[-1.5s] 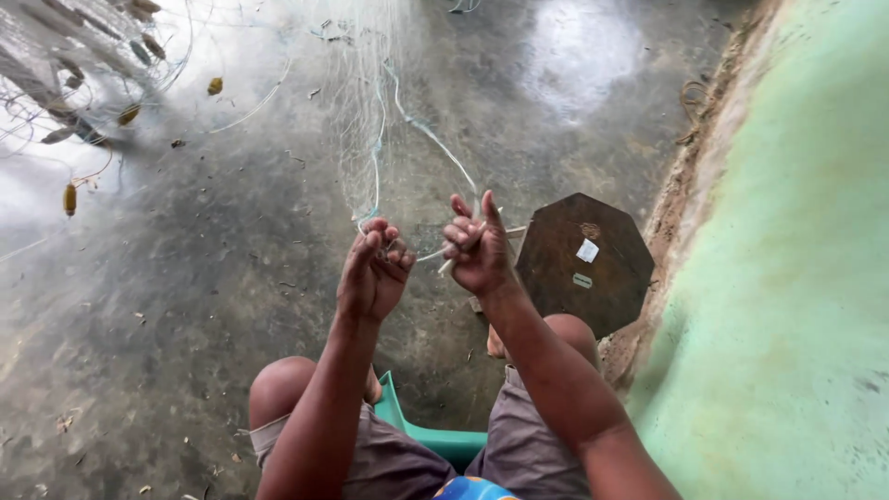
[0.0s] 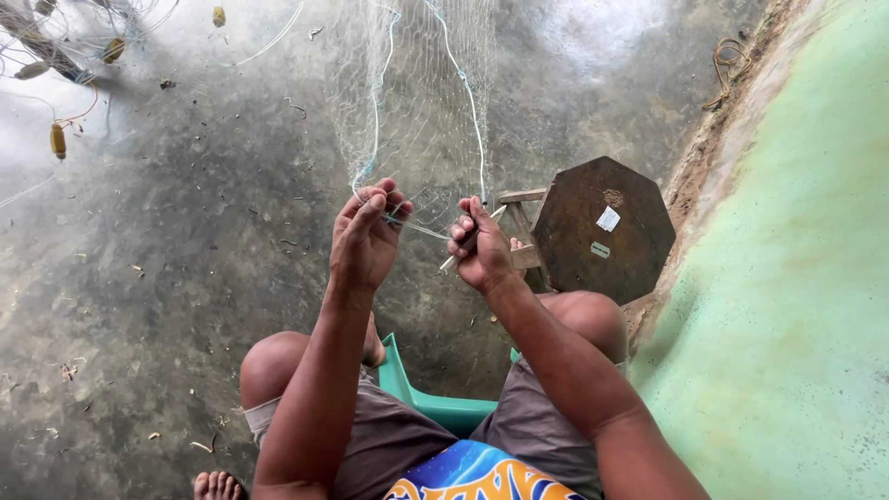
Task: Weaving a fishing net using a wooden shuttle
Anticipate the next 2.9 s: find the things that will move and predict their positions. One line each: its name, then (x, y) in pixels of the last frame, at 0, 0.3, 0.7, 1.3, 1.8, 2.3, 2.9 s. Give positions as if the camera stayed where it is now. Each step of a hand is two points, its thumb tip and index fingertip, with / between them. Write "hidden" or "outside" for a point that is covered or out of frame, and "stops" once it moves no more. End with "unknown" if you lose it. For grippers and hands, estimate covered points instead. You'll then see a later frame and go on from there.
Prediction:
wooden netting shuttle: (472, 239) (466, 239) (473, 228) (413, 229) (397, 217) (388, 214) (396, 218)
white fishing net with pale blue edge cord: (420, 122) (406, 121) (377, 116) (369, 129) (363, 126) (363, 122) (356, 120)
left hand: (381, 198)/(381, 195) (367, 199)/(369, 195) (367, 213)/(370, 210) (366, 222)/(357, 227) (367, 218)/(363, 226) (372, 221)/(367, 225) (389, 218)/(365, 223)
right hand: (476, 197)/(462, 203) (470, 200)/(456, 206) (457, 201)/(459, 198) (415, 235)/(416, 219) (401, 223)/(409, 218) (394, 223)/(402, 218) (453, 175)/(455, 155)

